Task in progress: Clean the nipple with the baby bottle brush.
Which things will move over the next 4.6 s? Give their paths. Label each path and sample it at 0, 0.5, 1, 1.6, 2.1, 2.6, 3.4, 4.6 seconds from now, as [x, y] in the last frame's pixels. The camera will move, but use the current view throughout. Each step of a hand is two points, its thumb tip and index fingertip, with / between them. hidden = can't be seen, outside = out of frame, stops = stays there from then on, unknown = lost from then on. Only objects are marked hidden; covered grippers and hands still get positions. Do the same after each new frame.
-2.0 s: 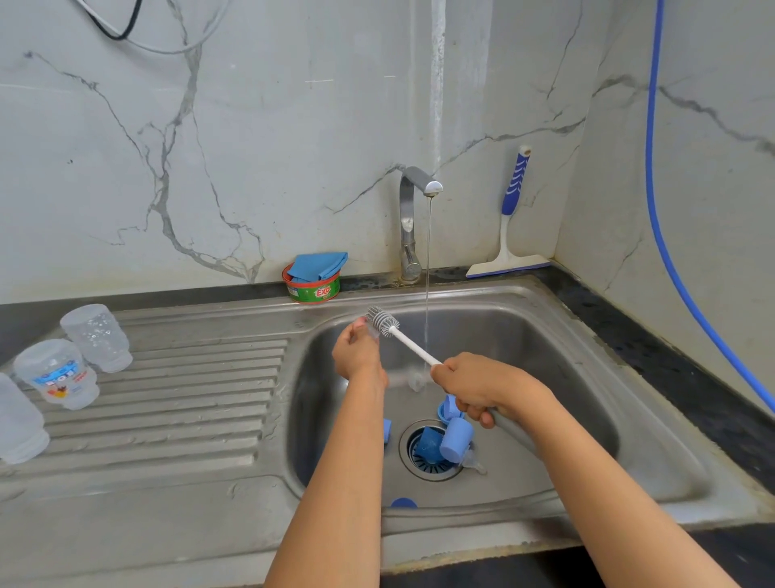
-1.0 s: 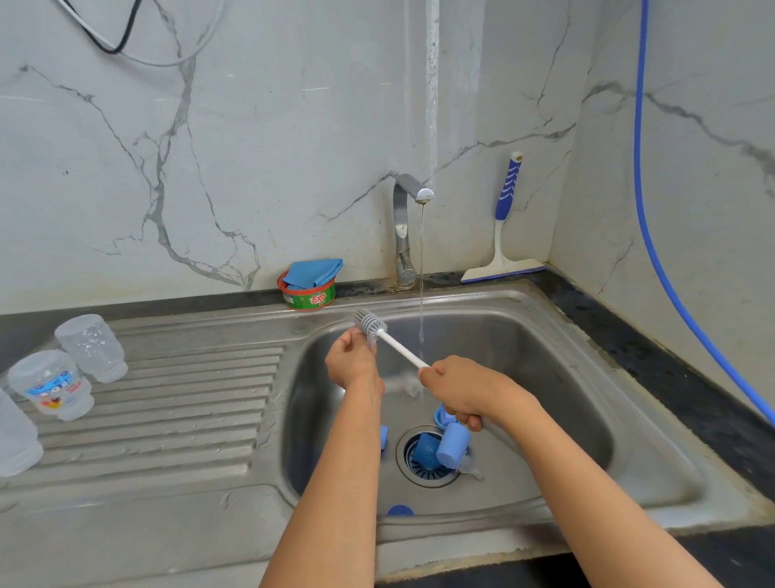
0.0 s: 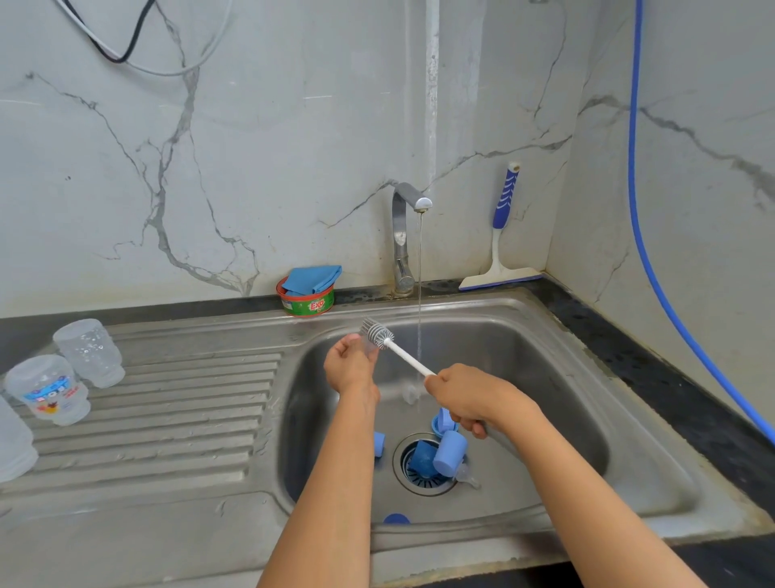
grey and white bottle brush: [425, 371] [460, 352] [473, 349] [432, 371] [411, 392] [408, 389] stops
clear silicone bottle nipple: [366, 343] [403, 346] [423, 322] [386, 322] [365, 350] [360, 344] [354, 329] [355, 338]
left hand: [361, 343]/[359, 340] [405, 349]/[398, 344] [429, 318]/[433, 324] [389, 318]/[396, 315] [354, 342]/[372, 339] [357, 341]/[364, 337] [349, 321]/[357, 323] [356, 335]/[360, 332]
right hand: [437, 381]/[437, 403] [473, 359]/[465, 370] [482, 355]/[480, 368] [441, 389]/[447, 403] [413, 415]/[416, 414] unknown

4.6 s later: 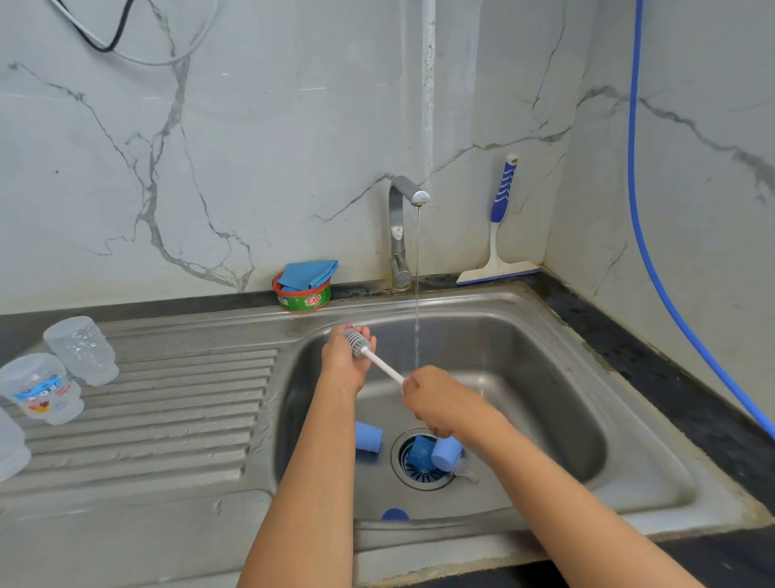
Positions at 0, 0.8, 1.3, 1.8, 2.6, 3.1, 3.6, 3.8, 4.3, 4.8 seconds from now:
grey and white bottle brush: [401, 381] [390, 373] [406, 370] [409, 372] [431, 367] [444, 364] [458, 350] stops
clear silicone bottle nipple: [352, 333] [351, 319] [366, 328] [368, 329] [346, 318] [366, 337] [406, 330] [414, 325] stops
left hand: [353, 331]/[358, 328] [347, 311]/[353, 312] [364, 316]/[369, 325] [361, 313]/[381, 323] [343, 307]/[348, 309] [368, 323]/[363, 331] [411, 329]/[418, 334] [417, 328]/[424, 328] [415, 323]/[415, 310] [418, 322]/[421, 324]
right hand: [414, 389]/[408, 404] [391, 380]/[402, 394] [407, 381]/[415, 395] [411, 390]/[421, 394] unknown

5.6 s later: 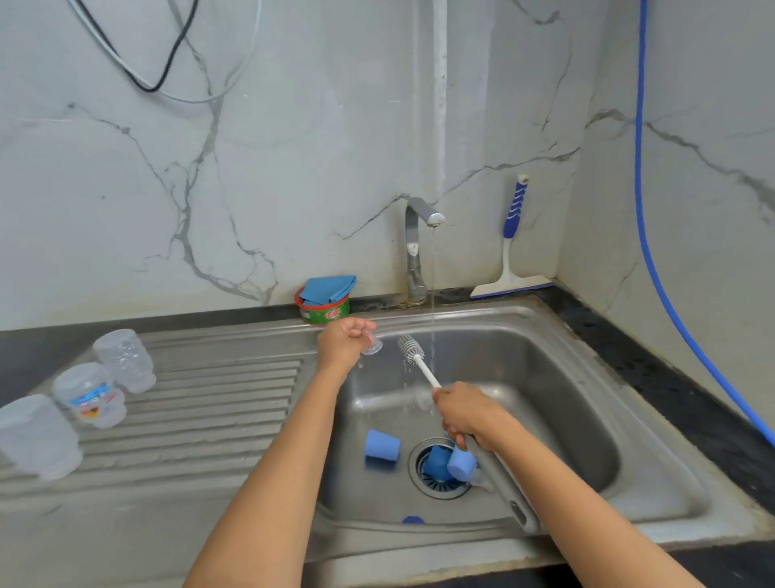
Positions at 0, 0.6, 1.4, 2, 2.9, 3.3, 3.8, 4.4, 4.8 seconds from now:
grey and white bottle brush: [436, 386] [365, 372] [380, 361] [454, 379] [457, 379] [473, 365] stops
clear silicone bottle nipple: [371, 344] [213, 350] [204, 366] stops
clear silicone bottle nipple: [424, 399] [424, 399] [424, 399] [424, 399] [433, 369] [437, 354] [430, 340] [430, 348] [432, 353]
left hand: [368, 339]/[373, 328] [201, 348]/[210, 338] [264, 331]/[241, 315] [412, 410]/[403, 389] [424, 401]/[425, 398] [441, 363]/[438, 356] [438, 346]/[434, 342] [437, 351]/[436, 349] [442, 357]/[442, 355]
right hand: [439, 391]/[440, 416] [368, 378]/[370, 397] [382, 369]/[380, 386] [457, 389]/[457, 402] [455, 385]/[455, 401] [471, 369]/[464, 385] [469, 376]/[465, 393] stops

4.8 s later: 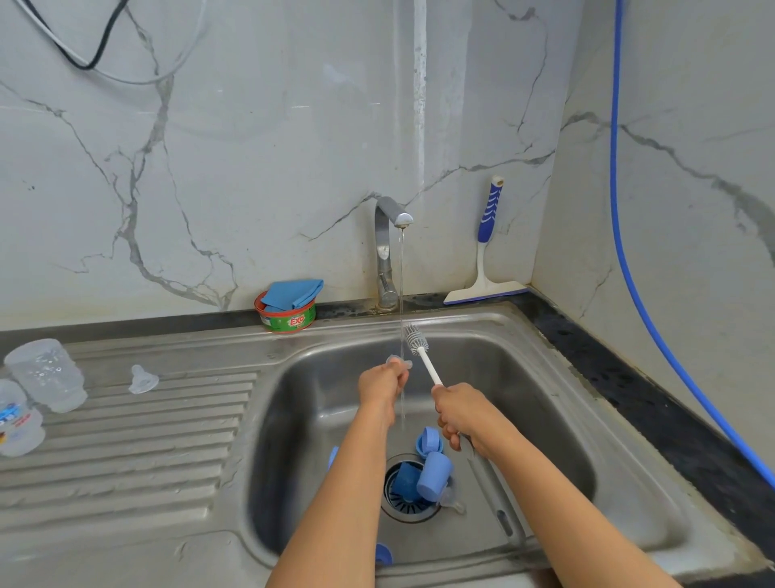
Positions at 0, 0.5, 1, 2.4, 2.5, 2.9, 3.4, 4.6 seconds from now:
grey and white bottle brush: [438, 383] [435, 385] [432, 385] [427, 394] [428, 394] [429, 390] [432, 392] [436, 392]
clear silicone bottle nipple: [398, 364] [391, 353] [380, 353] [377, 356] [383, 355] [378, 353] [384, 350] [377, 346]
left hand: [410, 368]/[410, 366] [394, 351]/[403, 360] [392, 354]/[388, 354] [387, 365]/[390, 355] [386, 348]/[393, 353] [384, 359]/[378, 347] [387, 354]/[385, 351] [382, 345]/[387, 346]
right hand: [439, 389]/[435, 411] [439, 391]/[434, 416] [434, 390]/[436, 415] [430, 399]/[432, 425] [431, 398]/[433, 424] [433, 396]/[435, 421] [435, 398]/[435, 422] [439, 400]/[440, 426]

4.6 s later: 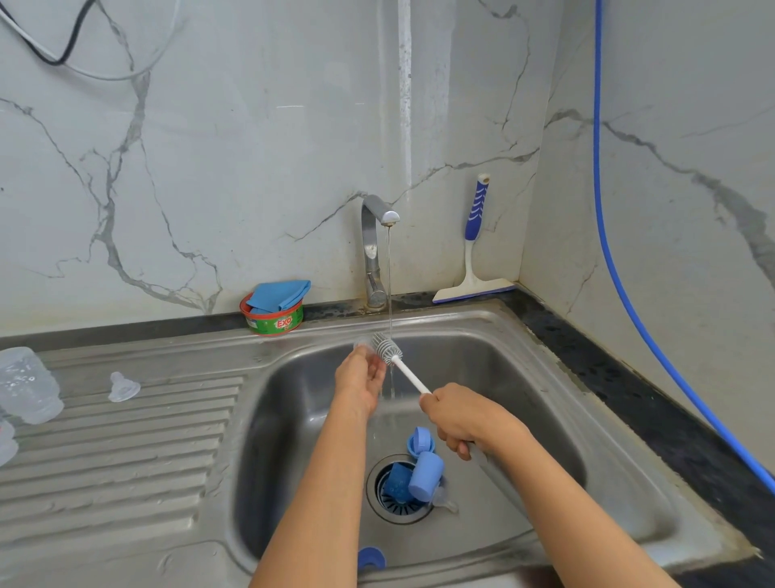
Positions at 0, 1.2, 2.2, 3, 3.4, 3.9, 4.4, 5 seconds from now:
grey and white bottle brush: [426, 392] [434, 384] [445, 384] [395, 407] [377, 417] [386, 428] [382, 420] [377, 411]
clear silicone bottle nipple: [366, 347] [372, 350] [386, 344] [345, 357] [341, 367] [341, 369] [342, 350] [342, 356]
left hand: [371, 345]/[376, 346] [373, 354]/[380, 347] [388, 336]/[393, 342] [336, 351]/[357, 357] [340, 361]/[354, 362] [336, 360]/[354, 363] [339, 346]/[353, 343] [341, 348]/[357, 348]
right hand: [429, 400]/[430, 425] [440, 387]/[443, 409] [451, 387]/[451, 399] [394, 410]/[406, 438] [379, 428]/[385, 441] [383, 435]/[388, 450] unknown

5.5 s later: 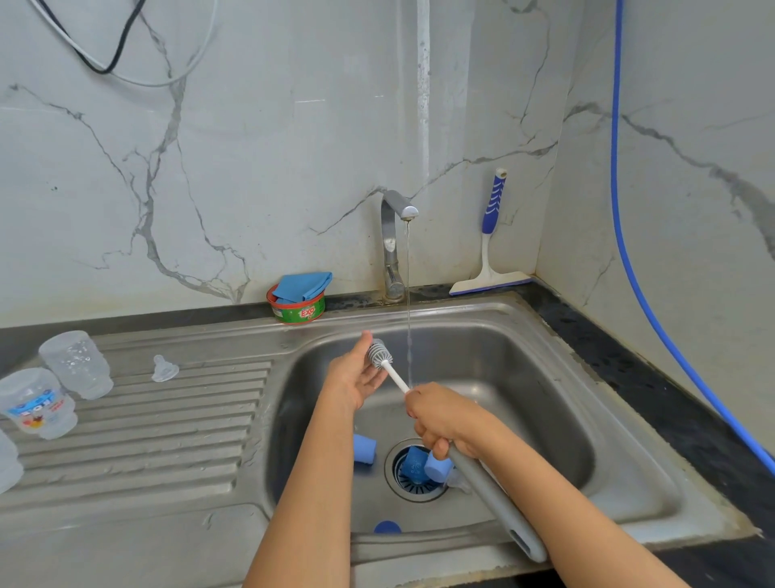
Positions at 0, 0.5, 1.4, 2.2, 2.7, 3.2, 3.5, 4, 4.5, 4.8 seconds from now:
grey and white bottle brush: [407, 390] [407, 383] hidden [429, 385] [454, 374] [457, 373] [456, 374] [447, 378] [438, 383] [404, 386]
clear silicone bottle nipple: [373, 350] [365, 338] [358, 337] [357, 351] [406, 327] [412, 328] [414, 334] [407, 323] [378, 346] [303, 355]
left hand: [374, 335]/[379, 349] [364, 333]/[381, 333] [356, 325]/[372, 322] [359, 336]/[360, 348] [409, 323]/[412, 330] [416, 325]/[415, 323] [410, 330]/[415, 320] [408, 318]/[414, 329] [381, 345]/[379, 334] [304, 349]/[301, 347]
right hand: [420, 411]/[411, 415] [403, 399]/[414, 396] unknown

